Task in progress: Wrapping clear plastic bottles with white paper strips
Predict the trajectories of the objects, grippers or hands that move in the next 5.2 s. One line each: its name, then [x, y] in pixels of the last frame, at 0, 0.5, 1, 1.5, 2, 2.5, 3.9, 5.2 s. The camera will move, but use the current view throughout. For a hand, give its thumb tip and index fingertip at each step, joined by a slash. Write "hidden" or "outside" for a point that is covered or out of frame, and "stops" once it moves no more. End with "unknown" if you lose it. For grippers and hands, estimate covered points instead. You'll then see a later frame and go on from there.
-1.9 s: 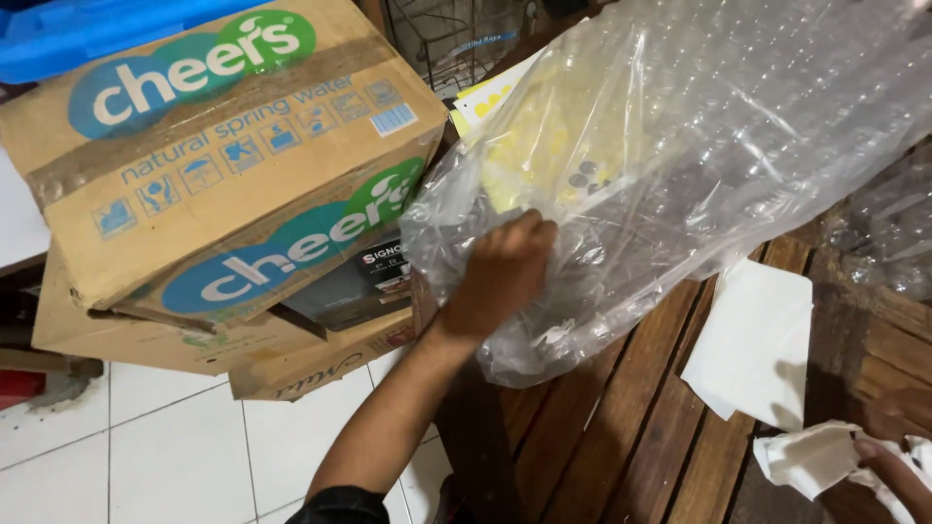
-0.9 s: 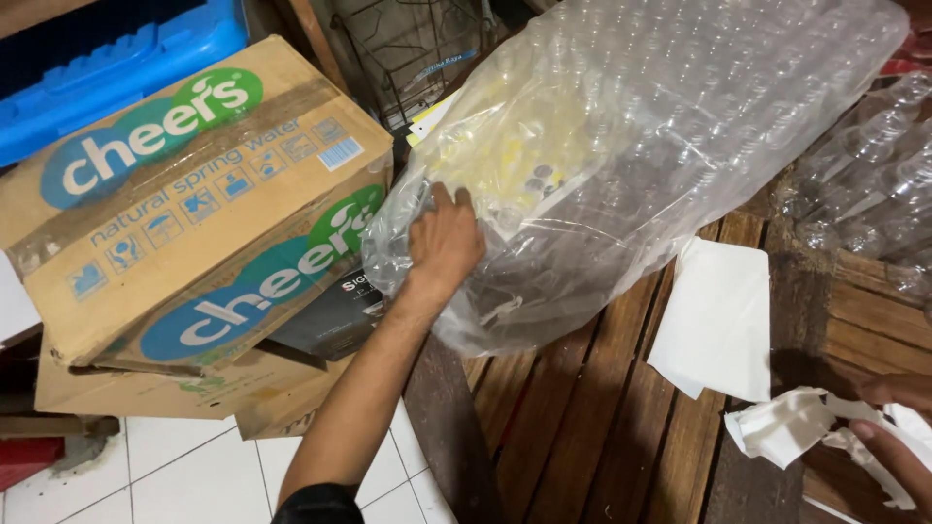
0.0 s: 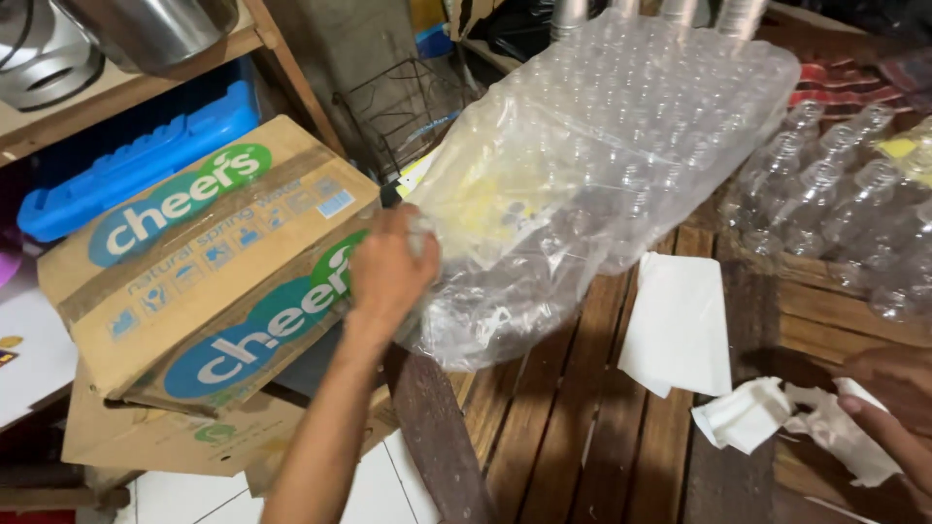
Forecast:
clear plastic bottle: [418, 240] [473, 337] [644, 413] [643, 410] [649, 403] [645, 408] [644, 417] [636, 408]
white tissue paper strip: [744, 413] [736, 423] [728, 408] [719, 309] [692, 345] [690, 359] [669, 336] [670, 357]
left hand: [428, 231]/[420, 215] [508, 325]/[497, 289] [672, 342]/[677, 339] [689, 355]/[708, 353] [653, 351]/[683, 349] [644, 354]/[672, 359] [631, 341]/[665, 350] [650, 340]/[672, 342]
right hand: [848, 395]/[850, 374] [791, 417]/[794, 387] [771, 430]/[743, 392] [746, 353]/[742, 322] [694, 352]/[706, 317] [681, 373]/[693, 355] [704, 350]/[689, 346] [684, 370]/[684, 348]

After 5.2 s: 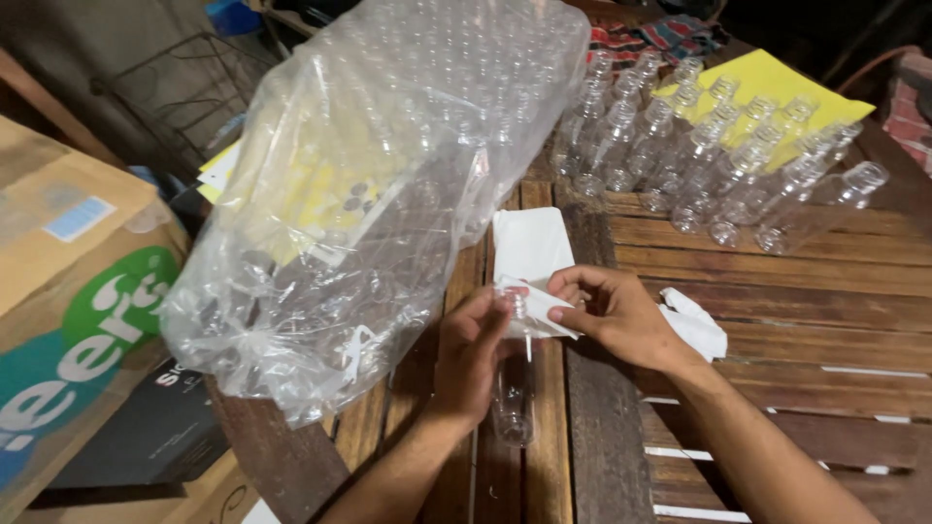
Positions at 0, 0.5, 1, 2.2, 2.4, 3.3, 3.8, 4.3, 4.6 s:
clear plastic bottle: [514, 371] [520, 377] [519, 369] [510, 359] [510, 354] [504, 365] [489, 353] [479, 346] [481, 347]
white tissue paper strip: [536, 309] [554, 313] [552, 312] [546, 308] [543, 300] [581, 303] [615, 303] [565, 335] [576, 335]
left hand: [512, 296]/[534, 293] [529, 316]/[547, 310] [518, 310]/[542, 302] [549, 321]/[537, 312] [536, 322]/[526, 312] [568, 374]/[564, 335] [550, 356]/[545, 322] stops
right hand: [551, 318]/[547, 296] [547, 318]/[546, 310] [544, 318]/[543, 309] [551, 330]/[547, 300] [555, 326]/[545, 295] [588, 318]/[593, 266] [610, 298]/[596, 289] [573, 340]/[557, 332] [563, 342]/[571, 341]

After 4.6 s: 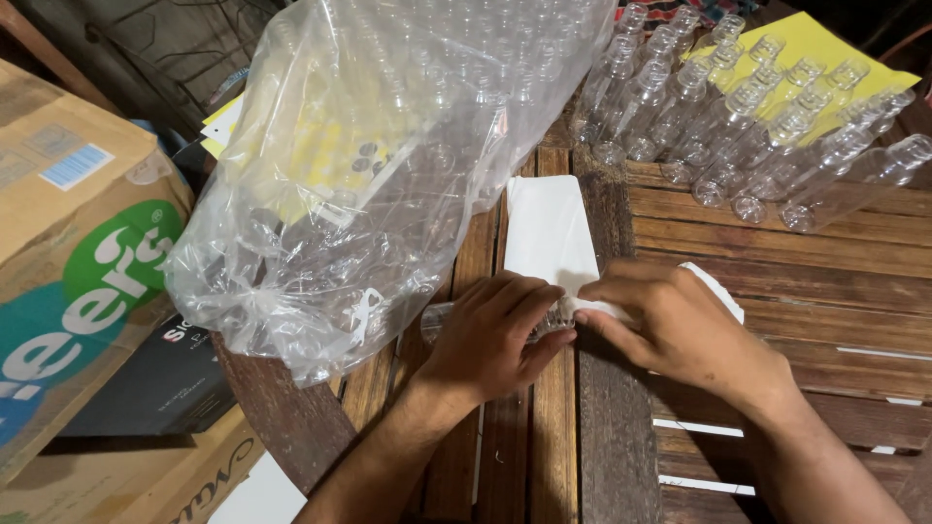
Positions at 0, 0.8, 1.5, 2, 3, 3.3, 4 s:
white tissue paper strip: [594, 310] [604, 313] [626, 297] [602, 322] [604, 322] [608, 312] [582, 341]
left hand: [573, 333]/[560, 296] [565, 333]/[562, 296] [556, 325]/[551, 285] [562, 324]/[557, 285] [542, 321]/[540, 283] [548, 316]/[542, 284] [552, 321]/[547, 290]
right hand: [581, 317]/[588, 316] [585, 325]/[572, 309] [607, 313]/[601, 287] [562, 342]/[573, 284] [560, 315]/[579, 305] [565, 302]/[585, 300] [548, 330]/[574, 312]

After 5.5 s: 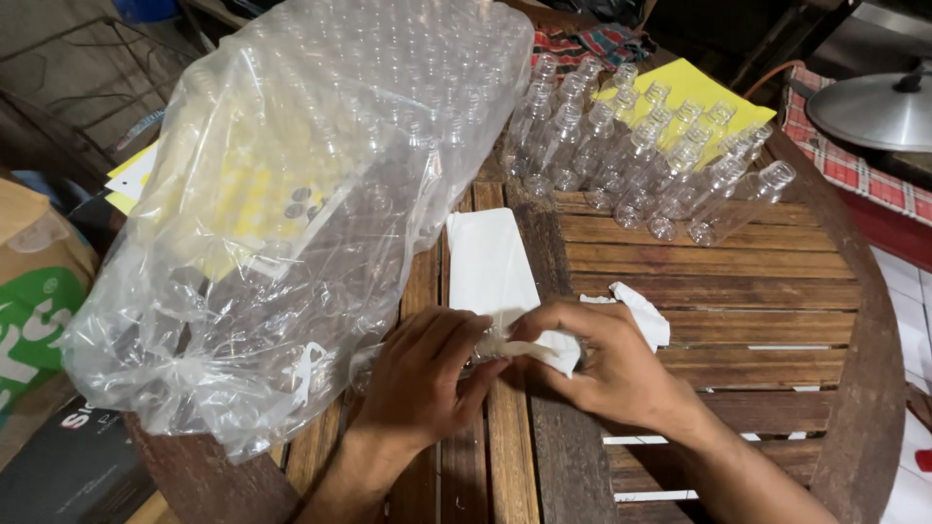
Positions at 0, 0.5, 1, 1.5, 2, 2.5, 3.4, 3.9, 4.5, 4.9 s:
clear plastic bottle: [427, 358] [425, 358] [455, 377] [497, 356] [470, 354] [455, 368] [455, 366] [477, 323] [466, 306] [476, 284]
white tissue paper strip: [539, 351] [530, 357] [519, 377] [527, 342] [501, 348] hidden hidden [499, 318] [447, 286] [464, 267]
left hand: [503, 356]/[490, 323] [510, 365]/[495, 330] [516, 383]/[515, 349] [552, 353]/[537, 318] [505, 360]/[499, 324] [497, 374]/[504, 333] [520, 382]/[522, 348] [524, 353]/[502, 312] [471, 307]/[468, 262] [467, 318]/[472, 261]
right hand: [527, 359]/[523, 341] [519, 374]/[523, 369] [543, 431]/[527, 432] [556, 338]/[552, 330] [533, 359]/[561, 368] [529, 414]/[536, 423] [511, 474]/[501, 466] [506, 411]/[487, 362] [500, 375]/[455, 356] [486, 386]/[452, 353]

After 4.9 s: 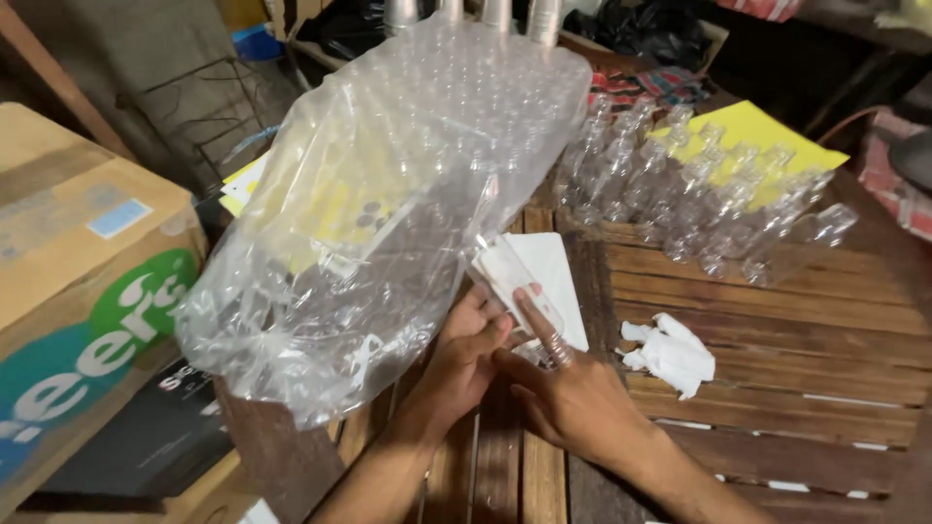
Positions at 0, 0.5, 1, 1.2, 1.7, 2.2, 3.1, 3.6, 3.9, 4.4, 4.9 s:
left hand: [508, 324]/[516, 276] [512, 326]/[521, 284] [509, 325]/[526, 284] [512, 328]/[522, 285] [515, 329]/[531, 289] [516, 333]/[523, 279] [521, 331]/[525, 287] [524, 337]/[537, 296] stops
right hand: [520, 392]/[491, 358] [514, 401]/[496, 369] [522, 392]/[519, 385] [516, 403]/[514, 398] [520, 392]/[517, 391] [523, 388]/[516, 385] [522, 382]/[511, 369] [522, 379]/[519, 384] [521, 375]/[508, 354] [520, 372]/[504, 342] [525, 374]/[504, 351]

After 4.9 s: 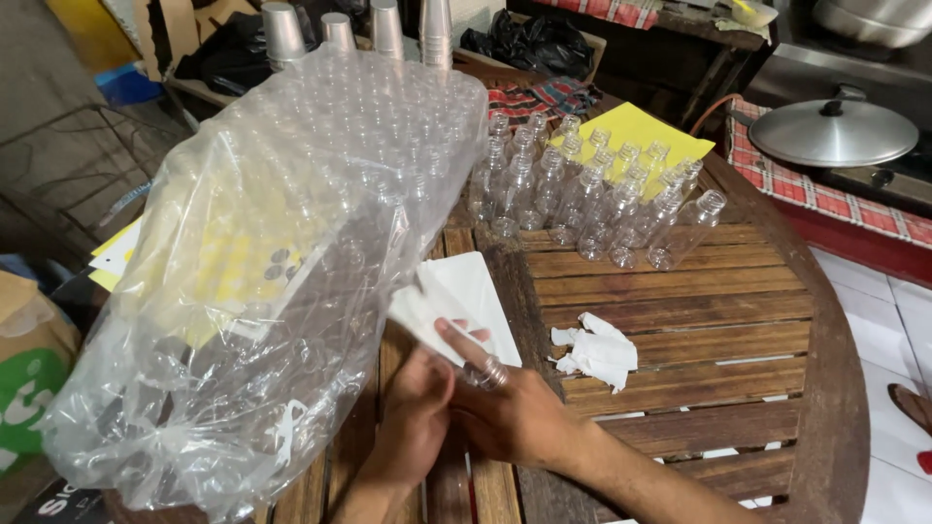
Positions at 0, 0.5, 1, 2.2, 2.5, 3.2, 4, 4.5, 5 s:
left hand: [448, 371]/[467, 324] [450, 370]/[464, 326] [445, 370]/[463, 324] [451, 366]/[453, 322] [442, 373]/[458, 315] [435, 369]/[443, 311] [426, 364]/[468, 324] [435, 370]/[457, 318] [429, 370]/[458, 319]
right hand: [461, 402]/[437, 383] [456, 408]/[438, 387] [462, 405]/[451, 399] [461, 413]/[442, 388] [458, 441]/[442, 438] [457, 425]/[428, 406] [456, 426]/[451, 424] stops

